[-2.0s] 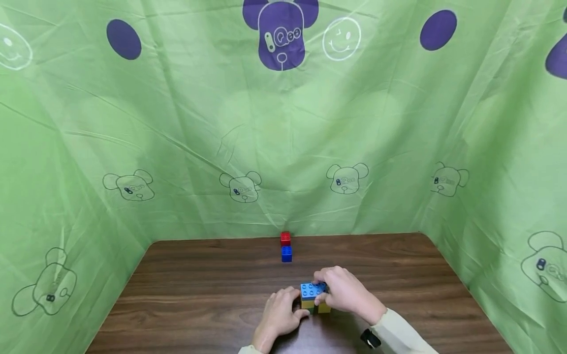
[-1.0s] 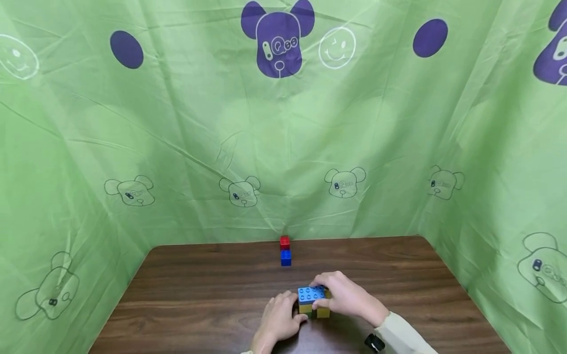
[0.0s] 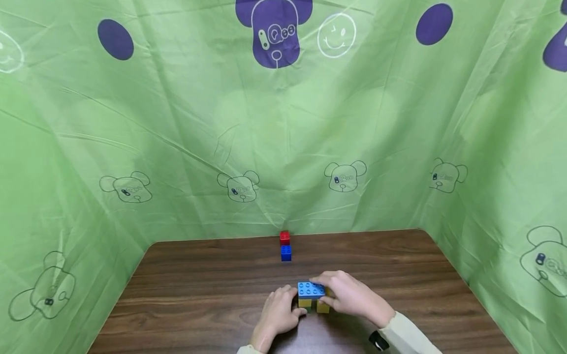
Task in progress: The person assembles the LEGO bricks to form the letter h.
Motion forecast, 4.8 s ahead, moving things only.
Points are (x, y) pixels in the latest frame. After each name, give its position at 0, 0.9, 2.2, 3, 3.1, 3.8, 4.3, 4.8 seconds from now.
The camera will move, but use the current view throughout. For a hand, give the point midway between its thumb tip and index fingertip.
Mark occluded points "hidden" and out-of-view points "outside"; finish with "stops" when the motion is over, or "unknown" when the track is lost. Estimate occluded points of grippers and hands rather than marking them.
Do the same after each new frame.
left hand: (302, 307) (308, 297) (306, 293) (305, 295) (304, 295) (303, 296) (303, 298) (305, 292)

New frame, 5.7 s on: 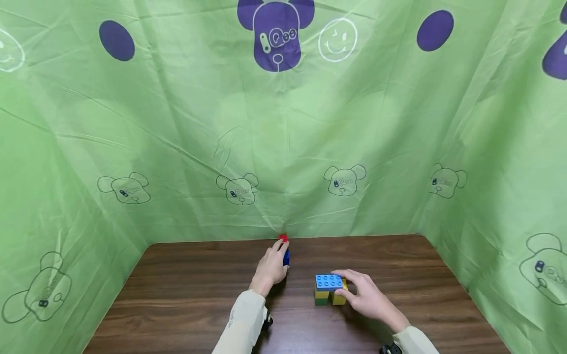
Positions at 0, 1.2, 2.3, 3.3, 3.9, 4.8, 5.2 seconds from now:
dark blue square brick: (286, 258) (308, 248) (326, 274) (326, 276) stops
left hand: (286, 256) (312, 245) (330, 276) (326, 282) (328, 287) (324, 286) (323, 284)

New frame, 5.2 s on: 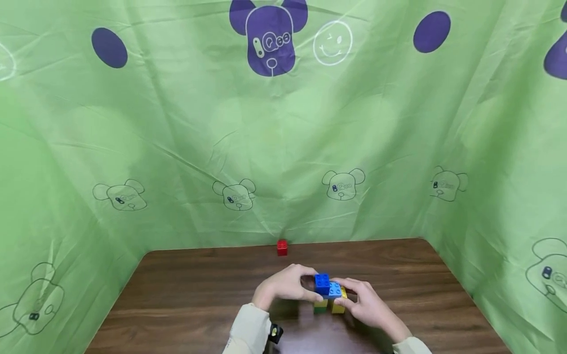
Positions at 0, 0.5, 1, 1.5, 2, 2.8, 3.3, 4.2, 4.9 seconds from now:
red square brick: (283, 248) (280, 249) (278, 250) (281, 259) (283, 259) (321, 272) (319, 275) stops
left hand: (322, 292) (291, 254) (284, 256) (279, 264) (286, 260) (326, 274) (325, 277) (328, 278) (329, 279)

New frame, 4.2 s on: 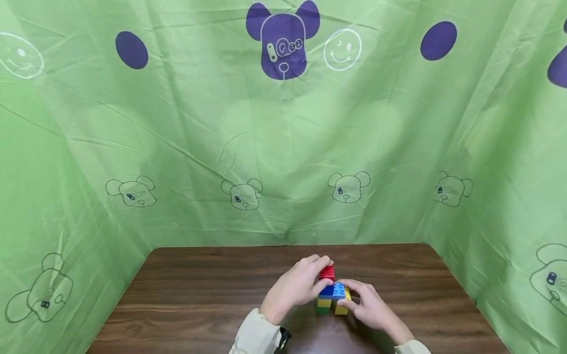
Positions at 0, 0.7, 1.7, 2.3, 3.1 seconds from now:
light blue 2x4 brick: (335, 292) (335, 292) (334, 290) (328, 291) (308, 296)
dark blue square brick: (327, 290) (327, 290) (326, 288) (319, 286) (301, 283)
red square brick: (327, 273) (329, 274) (326, 273) (319, 269) (300, 266)
yellow and green brick stack: (324, 306) (324, 306) (322, 305) (320, 310) (302, 321)
yellow brick stack: (342, 306) (341, 306) (341, 303) (339, 307) (323, 322)
left hand: (333, 277) (334, 278) (324, 290) (317, 294) (297, 292)
right hand: (334, 295) (335, 295) (340, 291) (337, 293) (317, 299)

